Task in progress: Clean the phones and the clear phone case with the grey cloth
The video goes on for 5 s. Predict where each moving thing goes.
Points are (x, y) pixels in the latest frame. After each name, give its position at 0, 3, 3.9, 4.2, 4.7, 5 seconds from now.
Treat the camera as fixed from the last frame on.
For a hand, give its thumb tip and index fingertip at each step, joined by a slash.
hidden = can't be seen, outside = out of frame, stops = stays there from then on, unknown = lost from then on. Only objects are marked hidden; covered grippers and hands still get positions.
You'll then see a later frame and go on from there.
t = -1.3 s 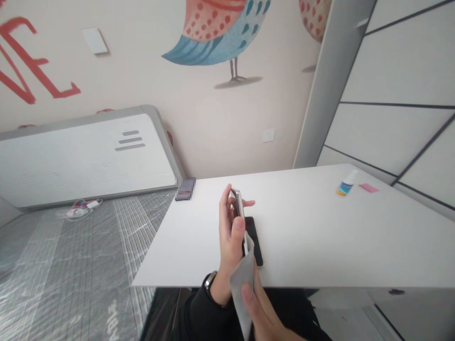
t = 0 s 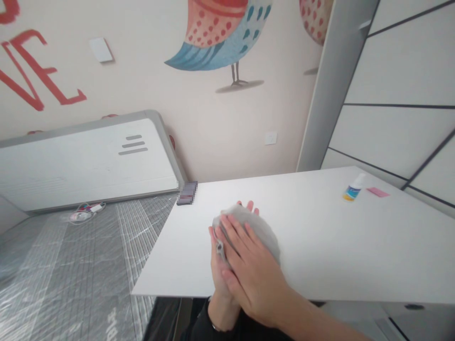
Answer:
pink-edged flip phone: (257, 251) (257, 251) (257, 251) (257, 251) (248, 251) (251, 252)
grey cloth: (249, 233) (240, 250) (283, 282) (292, 227) (297, 227) (297, 227)
right hand: (229, 272)/(214, 229) (228, 262)/(215, 235) (279, 264)/(281, 267) (287, 223)/(285, 217) (239, 278)/(239, 247) (251, 274)/(244, 247)

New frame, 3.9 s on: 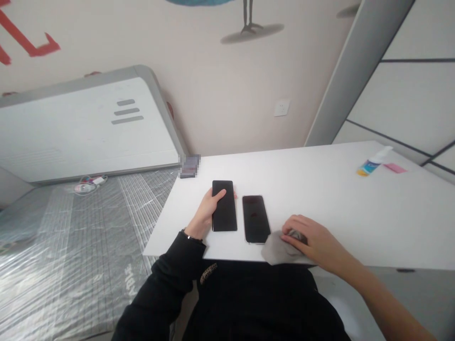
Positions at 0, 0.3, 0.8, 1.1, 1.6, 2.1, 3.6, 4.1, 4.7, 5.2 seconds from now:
pink-edged flip phone: (256, 219) (256, 219) (255, 218) (258, 218) (268, 242) (266, 227) (265, 235) (266, 238) (265, 238) (265, 243)
grey cloth: (284, 247) (299, 199) (304, 200) stops
left hand: (227, 190)/(229, 190) (225, 193)/(220, 189) (224, 196)/(218, 189) (224, 197)/(219, 189) (248, 209)/(252, 213) (252, 234)/(252, 224) (252, 255)/(258, 249) (254, 259)/(259, 250) (255, 258)/(259, 254) (254, 267)/(257, 246)
right hand: (283, 233)/(284, 235) (295, 195)/(293, 189) (243, 244)/(243, 217) (254, 240)/(248, 217) (273, 274)/(267, 230) (282, 237)/(266, 213) (265, 252)/(260, 219) (266, 253)/(261, 220) (267, 252)/(261, 220) (272, 253)/(259, 225)

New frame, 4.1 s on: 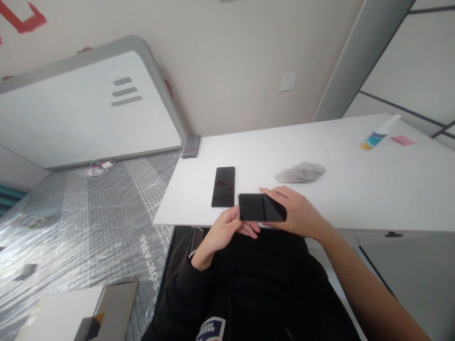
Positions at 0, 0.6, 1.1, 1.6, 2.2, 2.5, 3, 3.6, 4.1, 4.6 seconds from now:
pink-edged flip phone: (262, 207) (261, 208) (261, 212) (260, 216) (258, 216) (258, 217) (258, 216) (265, 214) (265, 222) (273, 273)
left hand: (249, 222)/(254, 216) (250, 221)/(254, 219) (249, 229)/(253, 214) (249, 231)/(251, 214) (248, 234)/(251, 215) (248, 236)/(251, 214) (248, 234)/(250, 215) (252, 224)/(257, 213) (249, 237)/(263, 227) (250, 277)/(264, 261)
right hand: (261, 219)/(257, 191) (263, 219)/(258, 192) (266, 219)/(255, 196) (262, 221)/(253, 198) (261, 223)/(254, 199) (261, 223)/(255, 200) (261, 224)/(255, 200) (265, 229)/(256, 198) (265, 242)/(253, 208) (284, 270)/(259, 250)

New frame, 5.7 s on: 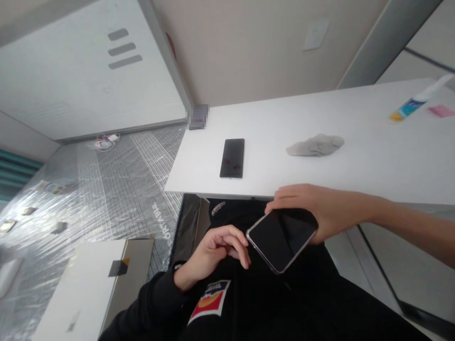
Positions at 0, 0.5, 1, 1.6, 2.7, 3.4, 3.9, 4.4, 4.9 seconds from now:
pink-edged flip phone: (282, 237) (263, 220) (266, 215) (309, 211) (376, 144) (373, 148) (384, 157) (390, 161) (390, 161)
clear phone case: hidden hidden (244, 214) (271, 223) (266, 154) (265, 170) (258, 174) (260, 174) (263, 168)
grey cloth: (316, 146) (316, 146) (316, 146) (316, 146) (316, 146) (316, 146) (316, 146) (311, 139) (321, 190)
left hand: (241, 252)/(245, 248) (237, 201)/(249, 211) (246, 188)/(250, 199) (275, 194)/(267, 211) (273, 186)/(280, 171) (262, 195)/(271, 186) (263, 193)/(258, 193) (262, 194)/(257, 192) (295, 184)/(290, 189)
right hand: (294, 243)/(265, 223) (266, 228)/(257, 201) (255, 240)/(261, 195) (305, 243)/(287, 195) (360, 152)/(386, 139) (357, 156)/(380, 149) (346, 150)/(353, 139) (305, 135)/(303, 143) (321, 156)/(299, 167)

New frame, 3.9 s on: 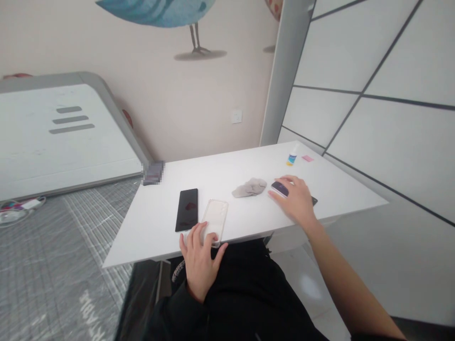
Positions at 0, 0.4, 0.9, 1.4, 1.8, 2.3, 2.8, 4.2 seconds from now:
clear phone case: (214, 222) (215, 222) (211, 219) (211, 225) (211, 228) (213, 231) hidden hidden
grey cloth: (250, 188) (245, 187) (253, 231) (232, 224) (220, 220) (221, 214) (218, 218) (216, 224)
left hand: (221, 241)/(217, 242) (220, 242)/(215, 241) (235, 229)/(235, 233) (209, 234)/(206, 224) (221, 241)/(200, 212) (216, 242)/(201, 219) (217, 240)/(202, 220) (221, 239)/(204, 224)
right hand: (270, 190)/(273, 182) (240, 185)/(242, 190) (245, 203)/(238, 212) unknown

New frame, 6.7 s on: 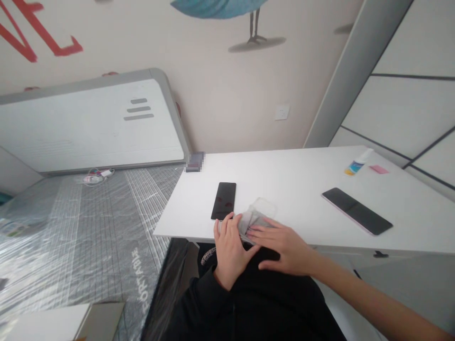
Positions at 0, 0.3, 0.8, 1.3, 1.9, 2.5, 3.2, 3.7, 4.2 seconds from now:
clear phone case: (257, 216) hidden hidden hidden (252, 223) (257, 217) stops
grey cloth: (252, 225) (257, 218) (254, 210) (261, 217) (254, 219) (251, 225) (252, 226) (249, 221) (248, 227)
right hand: (259, 247)/(251, 226) (258, 241)/(249, 224) (252, 241)/(246, 220) (260, 252)/(252, 226) (255, 250)/(248, 223) (251, 250)/(245, 223) (250, 254)/(244, 223) (248, 246)/(242, 222) (251, 258)/(243, 226)

